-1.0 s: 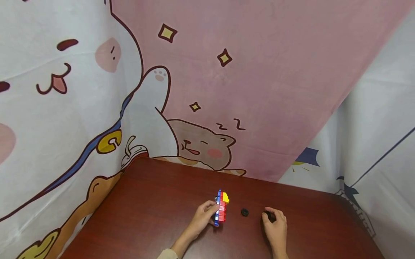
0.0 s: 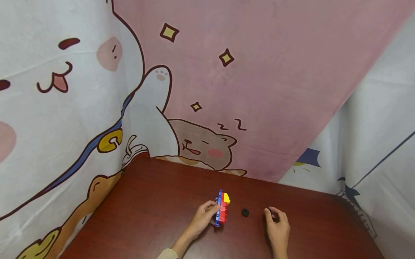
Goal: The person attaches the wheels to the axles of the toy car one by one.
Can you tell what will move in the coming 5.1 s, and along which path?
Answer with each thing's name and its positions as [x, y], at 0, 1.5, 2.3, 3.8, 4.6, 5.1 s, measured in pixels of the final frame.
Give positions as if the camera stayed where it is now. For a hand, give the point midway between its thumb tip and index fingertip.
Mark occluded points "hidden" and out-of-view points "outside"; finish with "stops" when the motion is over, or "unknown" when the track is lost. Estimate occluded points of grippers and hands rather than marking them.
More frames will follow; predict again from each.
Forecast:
black toy wheel: [272, 214] [272, 215] [252, 210] [221, 212] [218, 212] [218, 215]
right hand: [273, 209] [273, 209] [253, 208] [222, 210] stops

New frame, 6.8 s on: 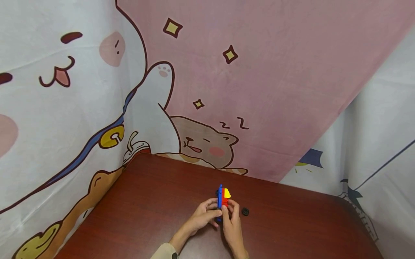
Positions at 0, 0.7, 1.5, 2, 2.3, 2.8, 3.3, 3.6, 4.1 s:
black toy wheel: [245, 212] [245, 212] [245, 212] [245, 212] [245, 212] [245, 211] [243, 206] [238, 206] [234, 204]
right hand: [230, 204] [234, 204] [230, 206] [244, 206] [255, 210] [248, 210] [247, 206] [243, 206] [237, 205]

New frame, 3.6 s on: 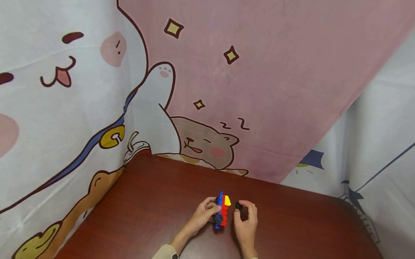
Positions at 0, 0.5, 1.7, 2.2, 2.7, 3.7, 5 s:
red, yellow and blue toy car: [222, 211] [223, 211] [223, 215] [220, 218] [218, 220] [216, 216] [223, 206]
black toy wheel: [219, 219] [219, 219] [217, 224] [215, 227] [214, 228] [208, 223] [215, 215]
black toy wheel: [239, 206] [235, 205] [222, 204] [220, 204] [220, 207] [214, 202] [219, 197]
right hand: [243, 207] [238, 206] [228, 207] [228, 206] [226, 206] [233, 205] [230, 209]

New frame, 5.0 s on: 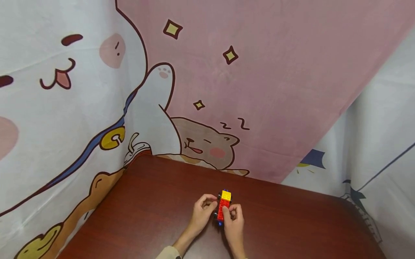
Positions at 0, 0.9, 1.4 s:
left hand: [220, 201] [227, 206] [229, 206]

